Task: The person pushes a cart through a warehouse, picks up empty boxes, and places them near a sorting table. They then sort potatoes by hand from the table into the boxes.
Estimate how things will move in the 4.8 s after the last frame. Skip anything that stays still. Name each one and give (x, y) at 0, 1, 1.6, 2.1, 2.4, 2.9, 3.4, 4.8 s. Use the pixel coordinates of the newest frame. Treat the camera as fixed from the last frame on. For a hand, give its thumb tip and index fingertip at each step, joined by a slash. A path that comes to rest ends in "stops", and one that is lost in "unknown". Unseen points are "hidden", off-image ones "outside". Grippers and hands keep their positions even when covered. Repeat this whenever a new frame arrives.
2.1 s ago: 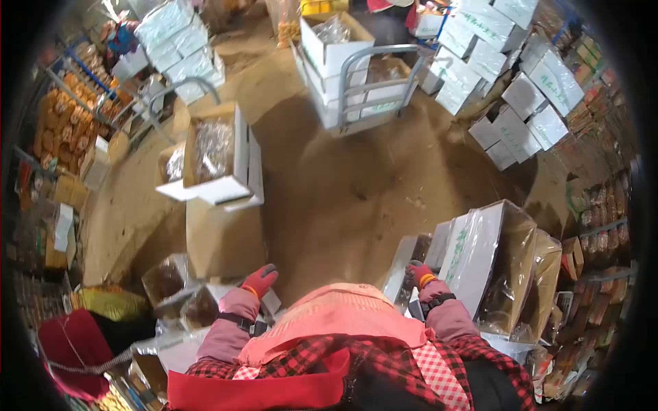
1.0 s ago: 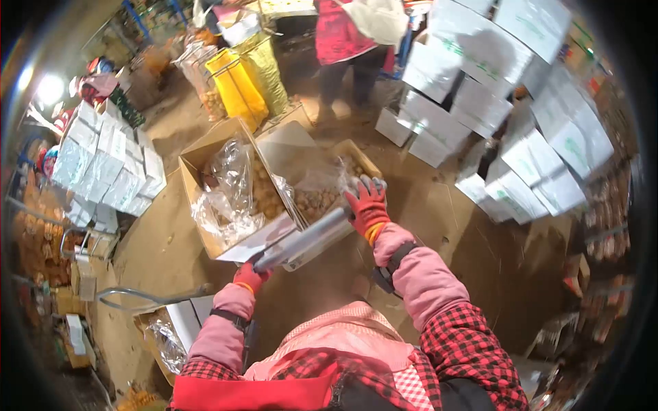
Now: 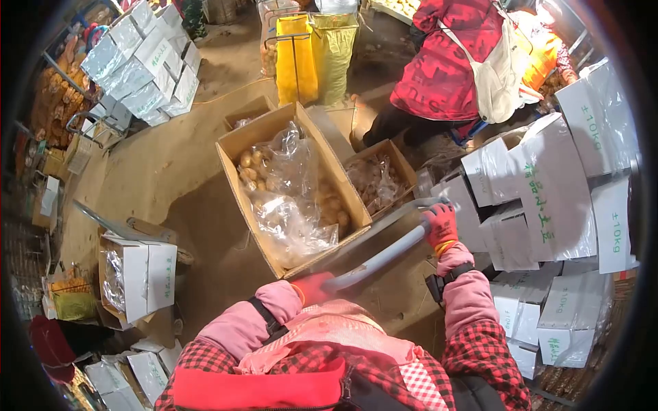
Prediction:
metal cart loaded with a tall stack of potato boxes: (314, 195) (224, 173) stops
metal cart with cardboard sheet and potato boxes: (136, 277) (136, 277) (133, 267) (139, 284) (146, 307) (158, 330) (184, 357) (231, 357)
left hand: (335, 297)/(335, 284) (190, 362)/(187, 357) (195, 377)/(200, 379) (231, 385)/(238, 385) (264, 406)/(269, 403) (276, 410)/(281, 408) outside outside
right hand: (425, 225)/(423, 216) (257, 321)/(257, 302) (104, 202)/(109, 201) (110, 225)/(113, 226) (128, 266)/(133, 266) (160, 320)/(156, 317) (203, 372)/(193, 364) (266, 406)/(265, 402)

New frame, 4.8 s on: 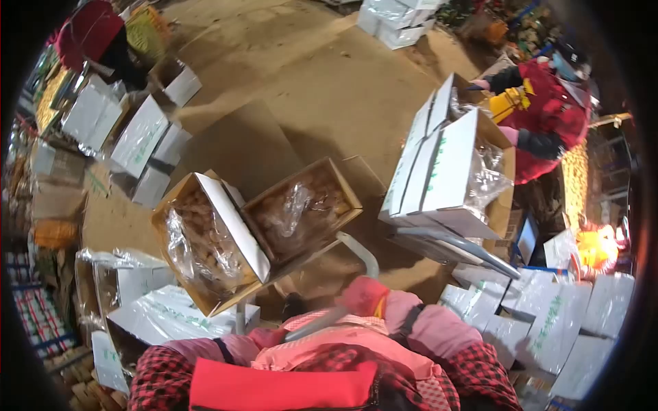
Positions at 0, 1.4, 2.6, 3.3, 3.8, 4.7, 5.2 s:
metal cart with cardboard sheet and potato boxes: (257, 226) (245, 266) hidden hidden hidden hidden (255, 241)
white plastic-lined box: (164, 313) (164, 313) (164, 313) (164, 313) outside (370, 351) (370, 351)
pair of white plastic-lined boxes: hidden hidden hidden hidden hidden (220, 379) (205, 356)
left hand: (288, 347)/(282, 333) (356, 288)/(347, 279) (324, 400)/(322, 397) (405, 309)/(404, 305) (416, 336)/(413, 332) (395, 361)/(394, 357) (308, 407)/(308, 403)
right hand: (344, 307)/(343, 302) (353, 193)/(342, 194) (180, 347)/(162, 343) (218, 409)/outside outside (296, 349)/(297, 348) (200, 345)/(183, 339)

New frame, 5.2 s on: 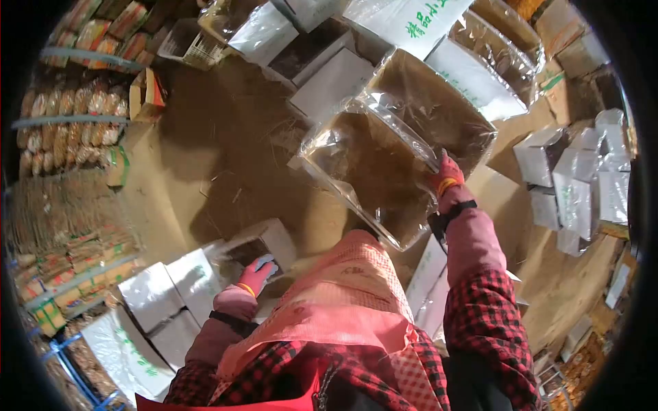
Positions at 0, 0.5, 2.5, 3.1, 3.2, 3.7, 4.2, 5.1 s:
white plastic-lined box: (255, 252) hidden (289, 310) hidden hidden hidden hidden hidden
pair of white plastic-lined boxes: (396, 144) (384, 143) (398, 161) (398, 161) (398, 161) (403, 176) (500, 159) (606, 323)
left hand: (268, 264)/(271, 256) (274, 156)/(272, 146) (318, 167)/(325, 155) (294, 172)/(297, 168) (271, 180)/(271, 177) (302, 184)/(295, 181) (396, 61)/(399, 71) (501, 30)/(497, 38)
right hand: (426, 173)/(443, 151) (408, 172)/(409, 171) (294, 311)/(297, 314) (380, 220)/(396, 222) (385, 188)/(402, 193) (394, 194)/(399, 199) (495, 213)/(486, 221) (587, 341)/(581, 342)

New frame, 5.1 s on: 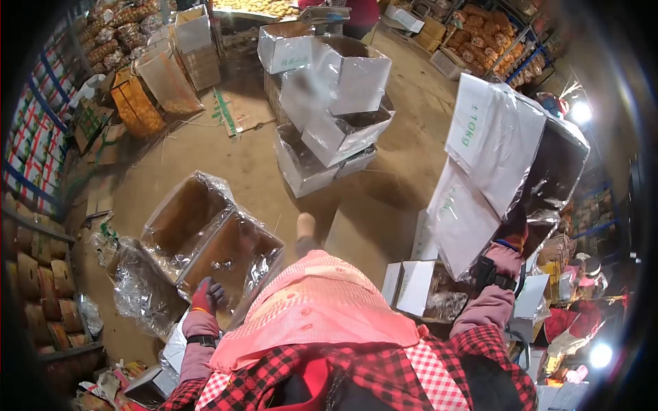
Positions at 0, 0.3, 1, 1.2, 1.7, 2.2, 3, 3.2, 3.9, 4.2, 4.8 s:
pair of white plastic-lined boxes: (499, 180) (482, 146) (459, 129) (452, 131) (408, 128) hidden hidden hidden (397, 112) (397, 112) hidden
pair of white plastic-lined boxes: (211, 241) (212, 224) (223, 189) (233, 182) (278, 174) (231, 205) (217, 236) (200, 175) (450, 30) (448, 72) (417, 110)
left hand: (206, 278)/(212, 275) (229, 218)/(230, 220) (244, 169)/(242, 177) (252, 154)/(248, 162) (311, 159)/(303, 169) (309, 220)/(301, 241) (264, 239)/(260, 246) (268, 203)/(254, 207) (354, 50)/(349, 33) (327, 80)/(315, 75) (310, 202)/(298, 214)
right hand: (506, 227)/(503, 225) (495, 182)/(495, 184) (473, 143)/(478, 147) (460, 138)/(465, 142) (407, 132)/(409, 130) (389, 136)/(387, 132) (225, 209)/(222, 205) (213, 136)/(213, 135) (485, 42)/(486, 43) (467, 86)/(471, 89) (423, 122)/(422, 121)

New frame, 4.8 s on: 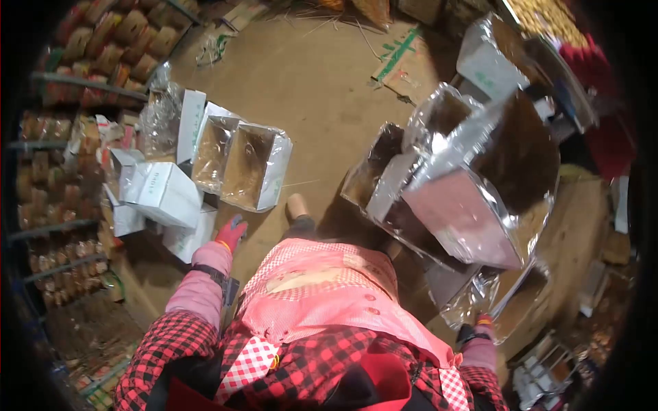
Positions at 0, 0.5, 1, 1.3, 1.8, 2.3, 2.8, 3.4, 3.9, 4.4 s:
pair of white plastic-lined boxes: (493, 298) (509, 289) (509, 289) (509, 289) hidden hidden hidden hidden hidden hidden
left hand: (245, 224)/(240, 216) (220, 193)/(223, 191) (213, 135)/(215, 132) (228, 95)/(233, 93) outside outside outside outside outside outside
right hand: (475, 314)/(478, 311) (314, 170)/(327, 152) (356, 132)/(369, 129) (360, 85)/(388, 86) (390, 86)/(395, 91) (461, 25)/(461, 33) (432, 24)/(433, 31) outside outside outside

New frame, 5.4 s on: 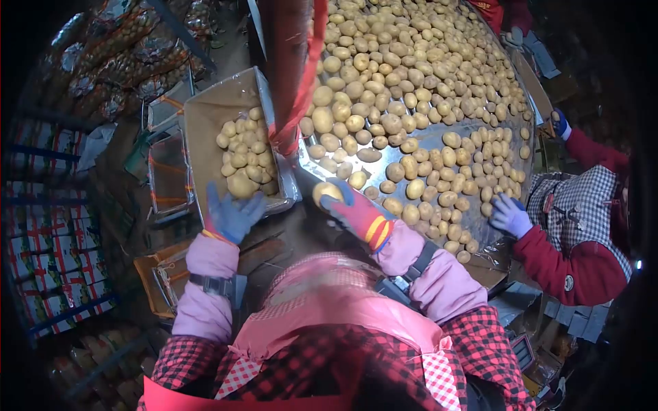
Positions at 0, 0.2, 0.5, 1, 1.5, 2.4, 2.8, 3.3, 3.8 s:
round yellow potato: (241, 185) (220, 178) hidden hidden hidden hidden hidden hidden hidden
oval yellow potato: (327, 194) (264, 220) (254, 236) (164, 238) hidden hidden hidden hidden hidden
round yellow potato: hidden hidden hidden hidden hidden (425, 185) (397, 185) (380, 216) (226, 203)
small yellow potato: hidden hidden hidden hidden hidden (466, 152) (455, 133) (427, 161) (220, 172)
left hand: (237, 185)/(262, 182) (247, 208)/(271, 204) (232, 221)/(259, 218) (150, 223)/(169, 228) (212, 175)/(224, 168) (412, 196)/(414, 190) (399, 162)/(411, 174) (390, 182)/(405, 193) (224, 167)/(245, 165)
right hand: (317, 208)/(319, 192) (306, 183)/(314, 157) (315, 137)/(318, 112) (337, 222)/(340, 195) (415, 247)/(426, 232) (460, 157)/(472, 147) (452, 136)/(462, 127) (418, 167)/(427, 153) (405, 256)/(412, 234)

